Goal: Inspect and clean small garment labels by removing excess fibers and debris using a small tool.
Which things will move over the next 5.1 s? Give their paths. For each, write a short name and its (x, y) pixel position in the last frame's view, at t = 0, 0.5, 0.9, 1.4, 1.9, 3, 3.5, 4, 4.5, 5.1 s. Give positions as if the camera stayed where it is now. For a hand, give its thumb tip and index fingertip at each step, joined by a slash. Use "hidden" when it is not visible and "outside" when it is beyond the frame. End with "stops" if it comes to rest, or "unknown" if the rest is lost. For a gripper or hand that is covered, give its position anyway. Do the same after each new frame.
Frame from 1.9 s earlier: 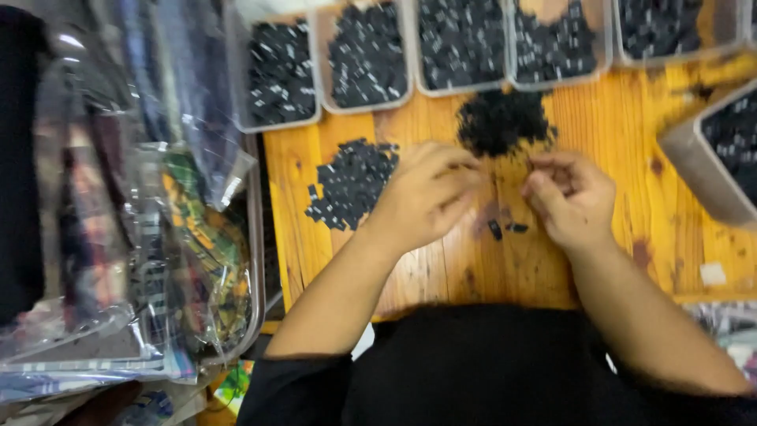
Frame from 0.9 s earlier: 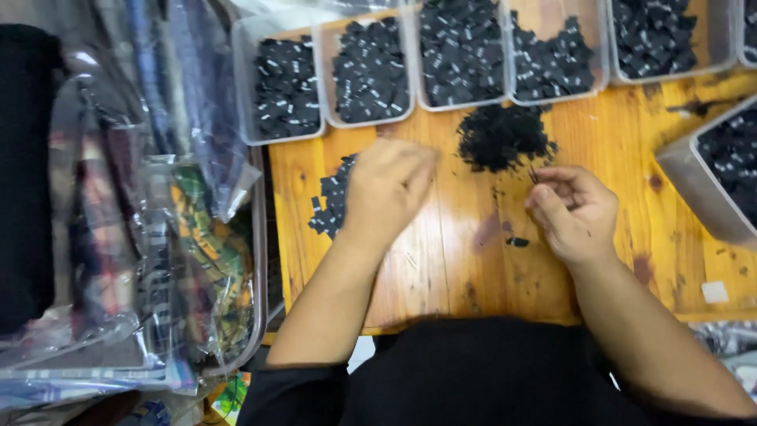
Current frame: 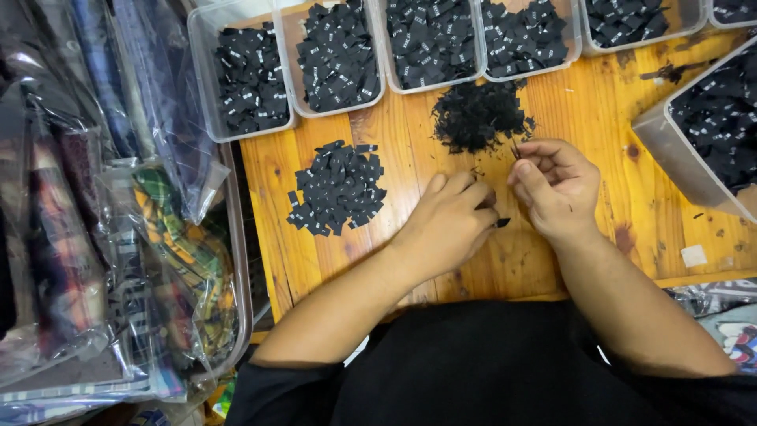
small black thread snips: (517, 153) (518, 155) (519, 155) (517, 158) (494, 184) (497, 202) (498, 203) (499, 183) (505, 178) (495, 186)
small black garment label: (502, 221) (490, 224) (488, 224) (472, 201) (459, 181) (472, 193) (472, 194) (465, 191) (455, 190) (456, 175)
left hand: (492, 225)/(490, 222) (490, 218)/(497, 210) (484, 221)/(489, 214) (474, 209)/(475, 190) (452, 183)/(453, 171) (466, 188)/(466, 194) (466, 192)/(465, 196) (462, 188)/(468, 182) (450, 189)/(460, 186) (458, 183)/(453, 156)
right hand: (521, 160)/(520, 147) (523, 163)/(522, 150) (522, 163)/(520, 151) (520, 167)/(519, 152) (490, 193)/(492, 177) (480, 199)/(480, 187) (480, 197)/(479, 189) (496, 188)/(495, 177) (505, 186)/(507, 169) (495, 192)/(493, 181)

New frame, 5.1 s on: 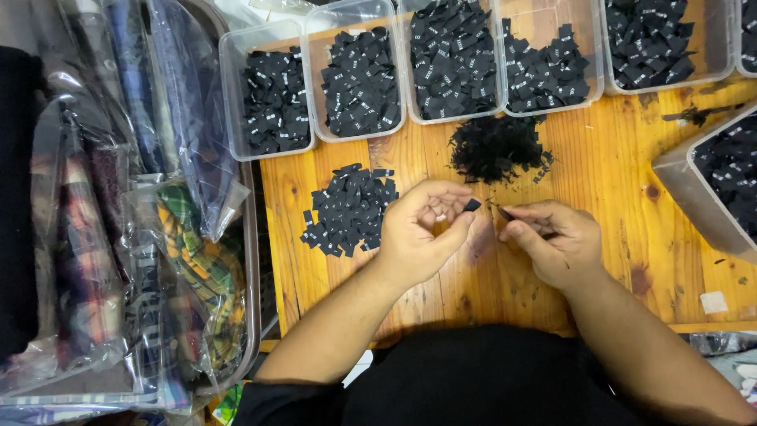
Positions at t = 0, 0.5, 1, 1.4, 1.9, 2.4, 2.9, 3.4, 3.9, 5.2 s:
small black thread snips: (510, 217) (510, 217) (510, 215) (513, 211) (513, 212) (517, 206) (506, 252) (510, 271) (495, 257) (506, 252)
small black garment label: (472, 205) (472, 203) (476, 201) (367, 181) hidden hidden hidden hidden hidden hidden
left hand: (473, 213)/(470, 187) (475, 213)/(469, 186) (463, 216)/(470, 187) (338, 186)/(361, 184) (319, 208)/(339, 205) (339, 183)/(338, 172) (422, 277)/(411, 268) (523, 283)/(528, 227) (490, 229)/(521, 260) (526, 264)/(529, 279)
right hand: (510, 222)/(508, 211) (509, 222)/(507, 211) (510, 221)/(509, 208) (513, 221)/(519, 205) (511, 222)/(516, 205) (517, 213)/(516, 191) (481, 269)/(481, 230) (499, 288)/(508, 246) (609, 361)/(602, 351) (698, 254)/(680, 160)

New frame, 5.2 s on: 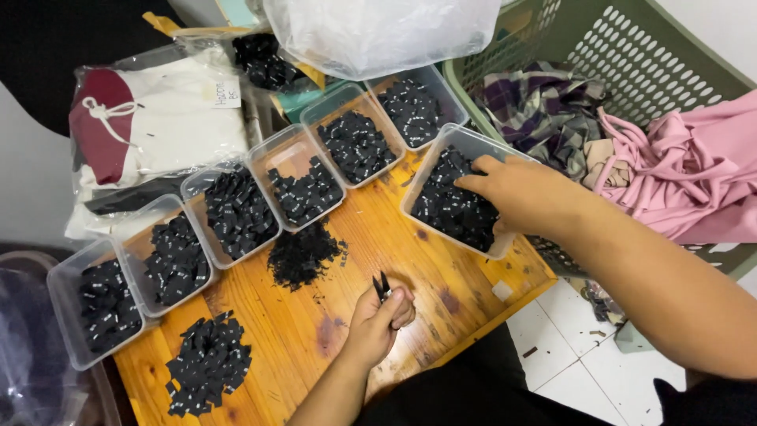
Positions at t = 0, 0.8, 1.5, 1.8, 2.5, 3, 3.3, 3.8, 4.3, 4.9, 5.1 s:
small black thread snips: (383, 290) (392, 290) (399, 289) (401, 287) (399, 288) (363, 288) (244, 289) (260, 285) (316, 298) (317, 298) (322, 305)
handful of black garment labels: hidden hidden hidden hidden (485, 191) (505, 167) (466, 216) (373, 306) (357, 315) (377, 310) (377, 310)
left hand: (400, 292)/(410, 301) (410, 293)/(419, 298) (418, 292)/(425, 298) (421, 292)/(426, 297) (419, 292)/(427, 296) (378, 285)/(394, 301) (249, 280)/(273, 280) (278, 273)/(291, 269) (323, 316)/(330, 304) (317, 311)/(328, 280) (322, 316)/(334, 291)
right hand: (505, 230)/(459, 181) (493, 193)/(476, 186) (500, 223)/(481, 192) (492, 241)/(453, 191) (509, 194)/(475, 191) (510, 179)/(488, 163) (468, 218)/(450, 213) (388, 307)/(365, 307) (349, 319)/(342, 286) (377, 270)/(367, 272) (369, 269)/(361, 270)

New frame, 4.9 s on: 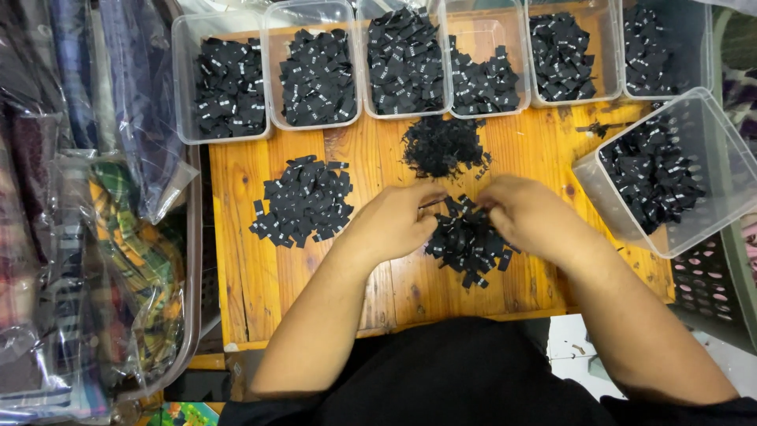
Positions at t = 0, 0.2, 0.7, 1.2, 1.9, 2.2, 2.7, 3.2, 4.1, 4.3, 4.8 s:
small black thread snips: (431, 202) (430, 212) (427, 202) (413, 193) (416, 204) (412, 198) (415, 192) (415, 196) (428, 194) (425, 189) (429, 195)
handful of black garment labels: hidden hidden hidden hidden hidden hidden hidden (618, 175) (682, 163) (528, 193) (471, 225)
left hand: (431, 216)/(446, 189) (431, 223)/(444, 204) (427, 216)/(440, 193) (427, 201)/(437, 185) (430, 208)/(446, 193) (428, 200)/(448, 188) (434, 194)/(449, 185) (437, 196)/(451, 188) (445, 194)/(455, 184) (442, 188)/(451, 183) (435, 203)/(445, 197)
right hand: (494, 206)/(477, 202) (488, 201)/(472, 196) (467, 211)/(449, 206) (481, 176)/(470, 169) (599, 184)/(583, 172) (621, 208)/(647, 135) (630, 210)/(600, 153) (620, 185)/(605, 170) (665, 168)/(659, 154) (542, 204)/(507, 190) (478, 241)/(461, 216)

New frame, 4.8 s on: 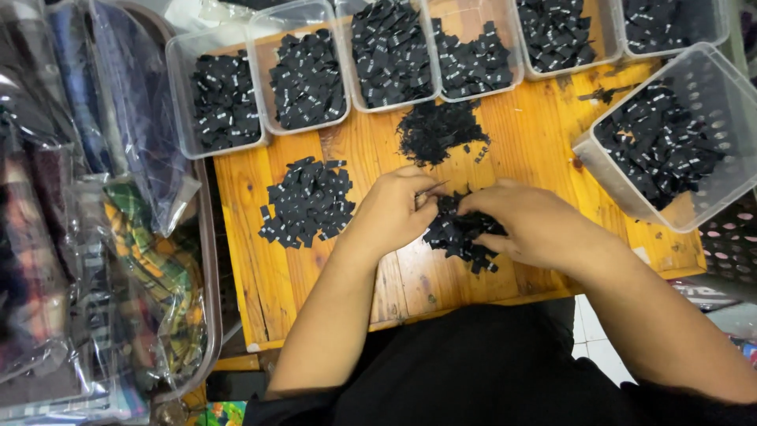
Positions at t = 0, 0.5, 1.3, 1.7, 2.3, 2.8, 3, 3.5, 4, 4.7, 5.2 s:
small black thread snips: (426, 195) (426, 191) (422, 193) (413, 179) (521, 160) (532, 194) (534, 190) (514, 169) (500, 156) (478, 140) (464, 139)
small black garment label: hidden hidden hidden hidden hidden hidden hidden (473, 189) (449, 164) (448, 138) (442, 134)
left hand: (433, 203)/(443, 195) (431, 197)/(442, 185) (431, 201)/(435, 196) (426, 166)/(451, 167) (419, 160)/(445, 120) (452, 161)/(456, 151) (452, 164)/(457, 159) (473, 196)/(476, 172) (449, 167)/(450, 156) (440, 141)/(435, 130) (438, 137)/(438, 127)
right hand: (481, 237)/(463, 213) (517, 225)/(515, 196) (487, 204)/(468, 182) (482, 175)/(480, 173) (506, 180)/(514, 153) (507, 204)/(507, 184) (510, 199)/(510, 187) (482, 193)/(482, 188) (504, 135)/(474, 135) (483, 140)/(471, 129) (459, 146)/(456, 123)

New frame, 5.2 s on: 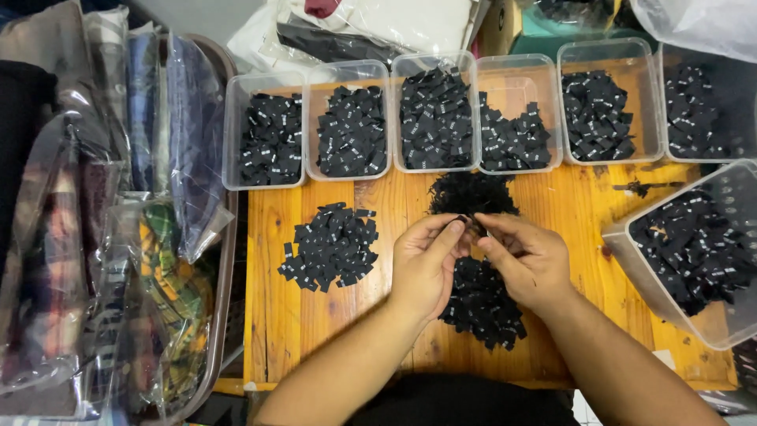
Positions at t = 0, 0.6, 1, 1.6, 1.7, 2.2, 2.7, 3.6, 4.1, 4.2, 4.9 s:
left hand: (459, 224)/(460, 214) (466, 231)/(467, 221) stops
right hand: (479, 237)/(479, 215) (477, 242)/(478, 230) (477, 241)/(478, 233) (479, 242)/(479, 233) (480, 241)/(479, 234) (477, 240)/(478, 232) (476, 243)/(479, 230) (484, 238)/(483, 224) stops

